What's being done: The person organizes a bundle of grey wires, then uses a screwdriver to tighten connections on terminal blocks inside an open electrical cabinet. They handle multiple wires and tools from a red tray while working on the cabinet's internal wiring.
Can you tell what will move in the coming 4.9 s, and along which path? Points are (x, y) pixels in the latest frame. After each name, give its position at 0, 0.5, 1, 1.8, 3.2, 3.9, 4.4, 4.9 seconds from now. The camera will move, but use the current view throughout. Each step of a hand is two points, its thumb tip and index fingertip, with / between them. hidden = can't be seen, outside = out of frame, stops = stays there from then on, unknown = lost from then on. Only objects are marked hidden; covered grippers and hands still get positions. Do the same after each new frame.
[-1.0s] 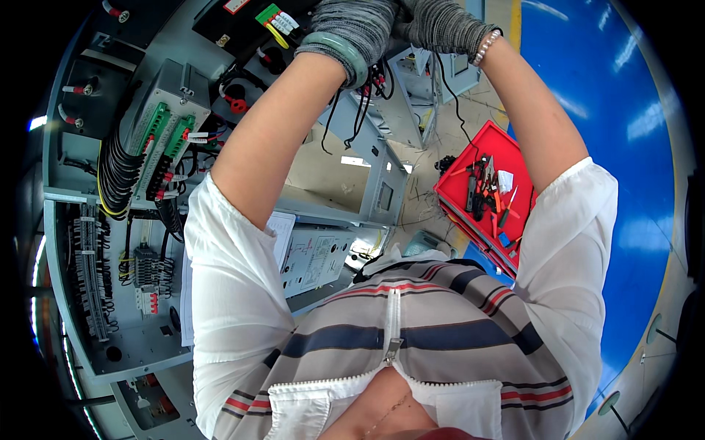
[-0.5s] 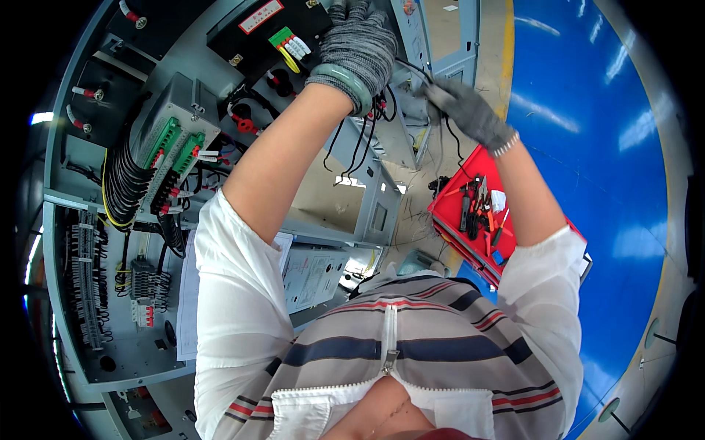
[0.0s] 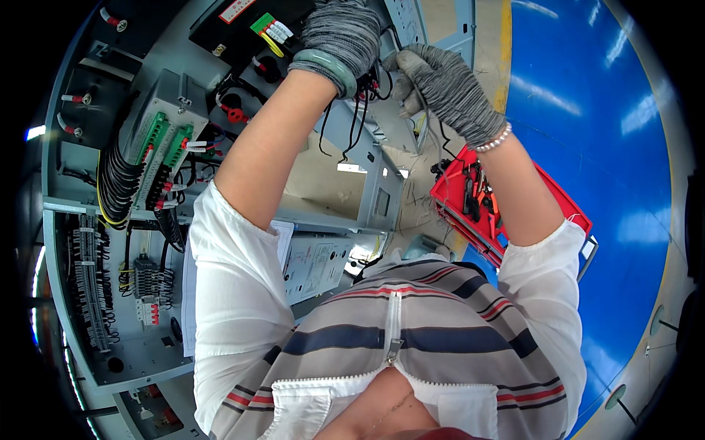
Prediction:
bundle of black and grey wires: (386, 55) (365, 88) (341, 74) (345, 65) (340, 62) (337, 66) (345, 65) (350, 66)
left hand: (375, 29)/(371, 9) (401, 57)/(380, 42) (350, 42)/(356, 30) (348, 36)/(357, 28) (355, 30)/(366, 14) (363, 27)/(361, 23) (369, 43)/(362, 39) (370, 50)/(370, 47)
right hand: (402, 56)/(385, 67) (379, 93)/(386, 70) (468, 173)/(469, 165) (462, 149)/(456, 134) (360, 68)/(359, 66) (362, 67)/(362, 59) (367, 75)/(369, 69) (370, 77)/(364, 80)

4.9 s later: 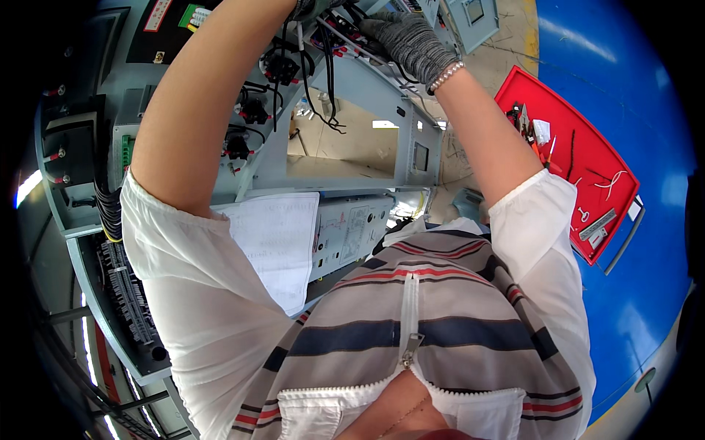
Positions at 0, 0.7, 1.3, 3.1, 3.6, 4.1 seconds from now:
bundle of black and grey wires: (344, 20) outside (329, 14) (266, 54) stops
short black spiral cable wrap: (598, 174) (598, 174) (598, 174) (598, 176) (568, 161) (570, 159)
right hand: (362, 27)/(359, 31) (368, 20)/(364, 16) (348, 25)/(344, 28) (575, 170)/(587, 172) (565, 179)/(571, 176) (568, 164)/(573, 163)

